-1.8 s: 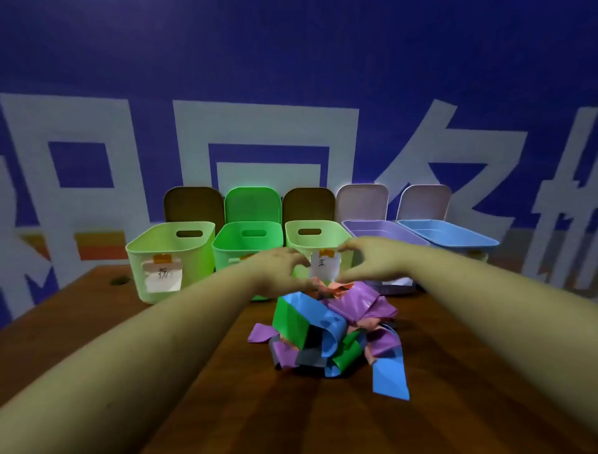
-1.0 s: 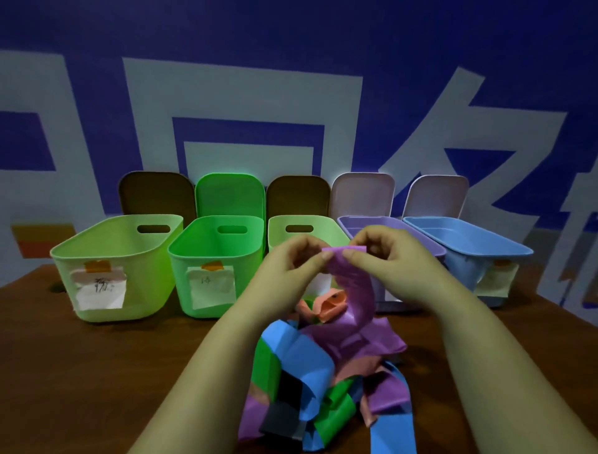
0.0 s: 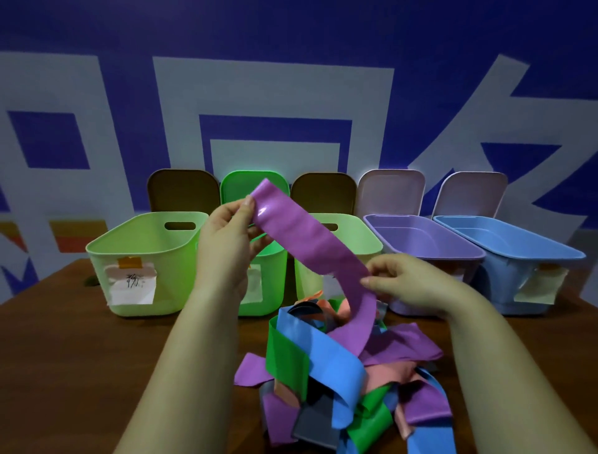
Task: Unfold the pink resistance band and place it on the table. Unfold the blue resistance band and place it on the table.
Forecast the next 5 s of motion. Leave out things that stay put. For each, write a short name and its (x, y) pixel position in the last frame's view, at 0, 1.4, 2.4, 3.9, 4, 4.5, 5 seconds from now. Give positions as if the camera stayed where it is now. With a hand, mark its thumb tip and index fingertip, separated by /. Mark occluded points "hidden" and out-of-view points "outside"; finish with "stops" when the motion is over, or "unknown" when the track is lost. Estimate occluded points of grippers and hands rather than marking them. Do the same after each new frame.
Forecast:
purple-pink resistance band: (338, 260) (349, 437) (581, 433) outside stops
blue resistance band: (327, 360) (327, 360) hidden (328, 375) (331, 371) (333, 347) (341, 348)
left hand: (251, 196)/(259, 201) (176, 359)/(181, 355) (437, 292)/(444, 292) (326, 363)/(325, 334) (326, 364)/(327, 324) (305, 352)/(277, 347) (247, 367)/(248, 358)
right hand: (359, 281)/(356, 288) (432, 406)/(433, 373) outside (332, 362)/(338, 358) (337, 360)/(349, 364) (392, 327)/(388, 327) (417, 320)/(418, 319)

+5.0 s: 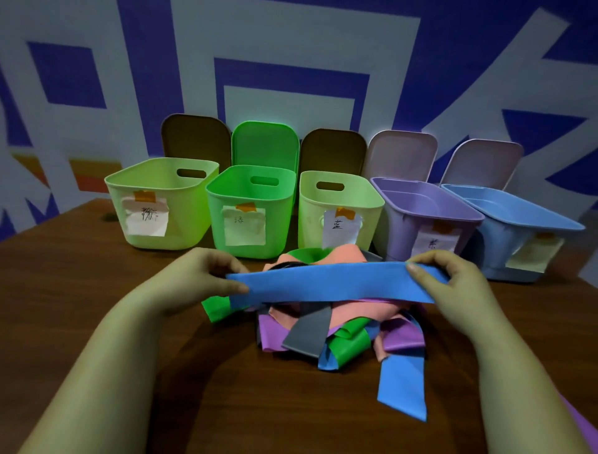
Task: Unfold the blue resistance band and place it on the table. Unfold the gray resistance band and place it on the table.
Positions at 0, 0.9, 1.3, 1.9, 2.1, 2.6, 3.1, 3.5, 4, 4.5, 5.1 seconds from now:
blue resistance band: (335, 283) (322, 258) (343, 335) (358, 430) (355, 429) (361, 452) stops
gray resistance band: (285, 266) (285, 266) (285, 266) (285, 266) (285, 266) (290, 303) (288, 285) (279, 281) (229, 267) (200, 263) (268, 278)
left hand: (249, 290)/(250, 282) (223, 238)/(217, 235) (212, 323)/(211, 320) (228, 433)/(223, 429) (225, 441)/(220, 428) (281, 307)/(272, 277) (274, 270)/(275, 264) (269, 260)/(271, 264) (248, 228)/(243, 200) (218, 237)/(232, 191) (270, 295)/(274, 266)
right hand: (408, 266)/(409, 265) (419, 268)/(429, 259) (483, 348)/(490, 346) outside outside (366, 324)/(365, 302) (302, 267)/(309, 268) (295, 259)/(301, 251) (258, 248)/(256, 237) (259, 207)/(234, 232) (312, 257)/(327, 249)

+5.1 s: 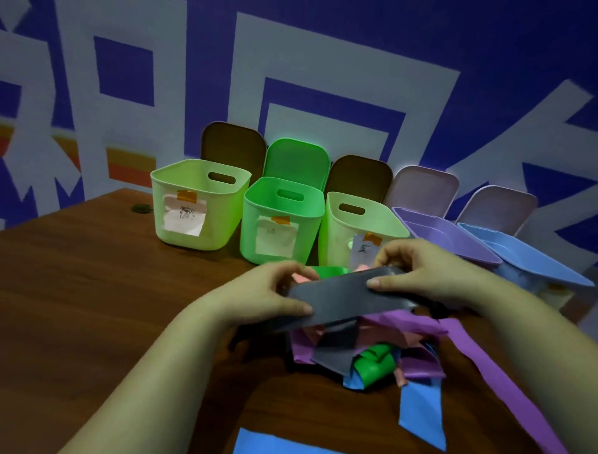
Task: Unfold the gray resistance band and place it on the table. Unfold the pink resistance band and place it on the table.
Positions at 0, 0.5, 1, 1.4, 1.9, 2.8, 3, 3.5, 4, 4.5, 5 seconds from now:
gray resistance band: (332, 300) (368, 331) (396, 319) (390, 312) (395, 302) (567, 381) outside outside outside (569, 365) (569, 365)
purple-pink resistance band: (402, 320) (402, 320) (402, 320) (402, 320) (402, 320) (402, 320) (402, 320) (402, 320) (402, 320) (402, 320) (362, 309)
left hand: (314, 314)/(318, 286) (301, 320)/(294, 311) (299, 312)/(288, 277) (288, 286)/(287, 283) (299, 272)/(288, 274) (404, 289)/(415, 280) (460, 293)/(475, 291) (540, 333)/(539, 326) (556, 371)/(544, 352) (407, 318)/(405, 303) (329, 307)/(325, 301)
right hand: (362, 284)/(373, 278) (436, 352)/(437, 337) (491, 329)/(474, 323) (483, 326)/(475, 322) (478, 308)/(472, 314) outside outside outside outside (476, 362)/(471, 329) (363, 315)/(362, 289)

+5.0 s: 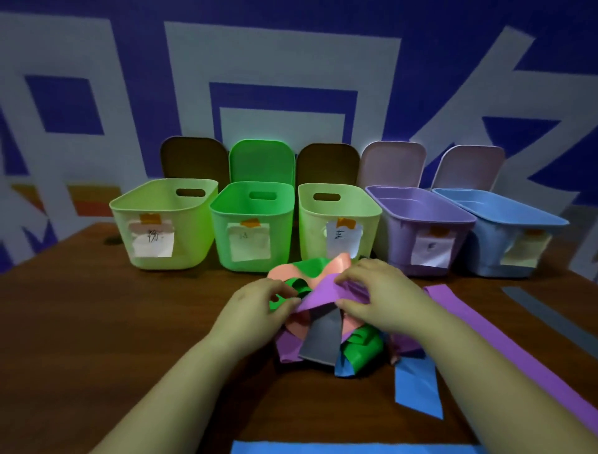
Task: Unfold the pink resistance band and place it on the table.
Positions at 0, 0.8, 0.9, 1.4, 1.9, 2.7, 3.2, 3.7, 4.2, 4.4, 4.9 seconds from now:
purple-pink resistance band: (327, 293) (320, 296) (320, 293) (327, 285) (316, 275) (437, 341) (571, 367) (581, 370) outside (506, 344) (506, 344)
left hand: (298, 298)/(296, 292) (301, 310)/(286, 298) (289, 309)/(271, 305) (249, 275)/(249, 280) (220, 257)/(222, 256) (303, 281)/(306, 280) (400, 265)/(400, 266) (442, 276)/(436, 272) (462, 283)/(458, 276) (461, 285)/(460, 279) (321, 304)/(325, 292)
right hand: (332, 298)/(330, 273) (346, 293)/(352, 282) (355, 287)/(361, 276) (379, 298)/(389, 287) (384, 289)/(395, 288) (543, 384)/(550, 337) outside outside outside outside (407, 314)/(403, 294)

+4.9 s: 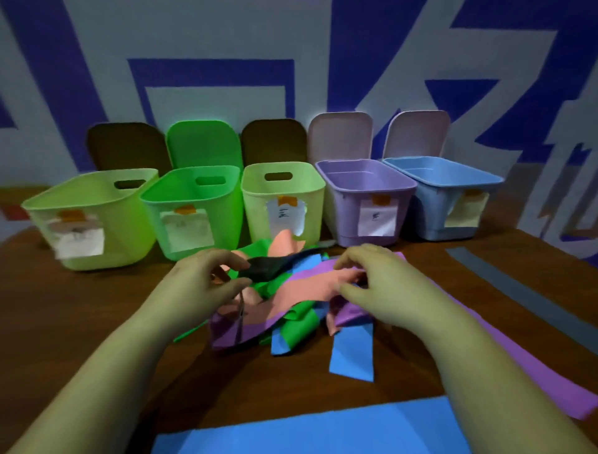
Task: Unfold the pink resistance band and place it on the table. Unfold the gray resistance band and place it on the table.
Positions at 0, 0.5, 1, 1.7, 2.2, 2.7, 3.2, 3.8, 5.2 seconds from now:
gray resistance band: (262, 270) (256, 293) (261, 289) (259, 279) (252, 273) (254, 253) (265, 236) (280, 282) (241, 294)
left hand: (250, 284)/(251, 271) (265, 297)/(245, 276) (269, 289)/(264, 268) (253, 289)/(261, 253) (224, 266)/(218, 255) (188, 239)/(183, 234) (174, 234)/(174, 232) (200, 255)/(201, 254) (209, 242)/(219, 239)
right hand: (336, 282)/(332, 264) (272, 288)/(271, 258) (269, 279)/(269, 260) (275, 275)/(260, 241) (278, 274)/(294, 273) (328, 267)/(336, 268) (346, 226)/(348, 215) (359, 273)/(356, 240) (239, 302)/(255, 300)

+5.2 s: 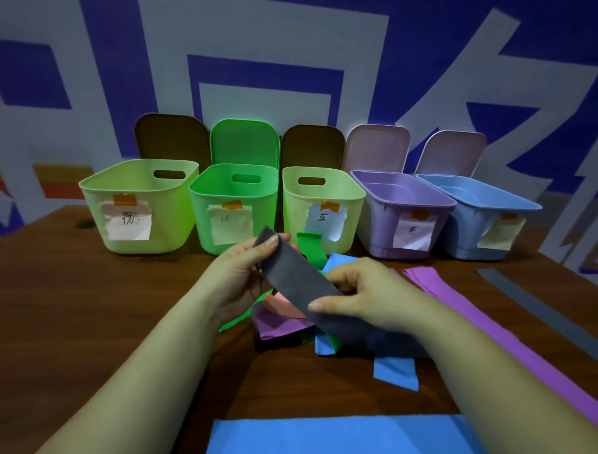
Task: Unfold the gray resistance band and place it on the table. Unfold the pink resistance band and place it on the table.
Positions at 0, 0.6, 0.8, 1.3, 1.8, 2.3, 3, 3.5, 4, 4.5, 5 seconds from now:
gray resistance band: (313, 295) (308, 283) (323, 286) (424, 304) (575, 311) outside outside (502, 282) stops
salmon-pink resistance band: (283, 306) (283, 306) (283, 306) (283, 306) (283, 306) (283, 306) (283, 306) (283, 306) (313, 309) (313, 310) (314, 278)
left hand: (278, 241)/(288, 239) (218, 223)/(226, 222) (232, 230)/(240, 231) (296, 265)/(304, 265) (410, 240)/(415, 232) (485, 251)/(490, 248) (502, 274)/(501, 269) (394, 270)/(399, 256) (295, 297)/(292, 280) (288, 304)/(291, 270) (274, 259)/(279, 259)
right hand: (305, 303)/(315, 302) (382, 322)/(380, 326) (406, 322)/(403, 322) (507, 335)/(499, 325) outside outside outside (471, 307)/(468, 280) (335, 302)/(330, 277) (333, 309)/(330, 292) (350, 296)/(367, 290)

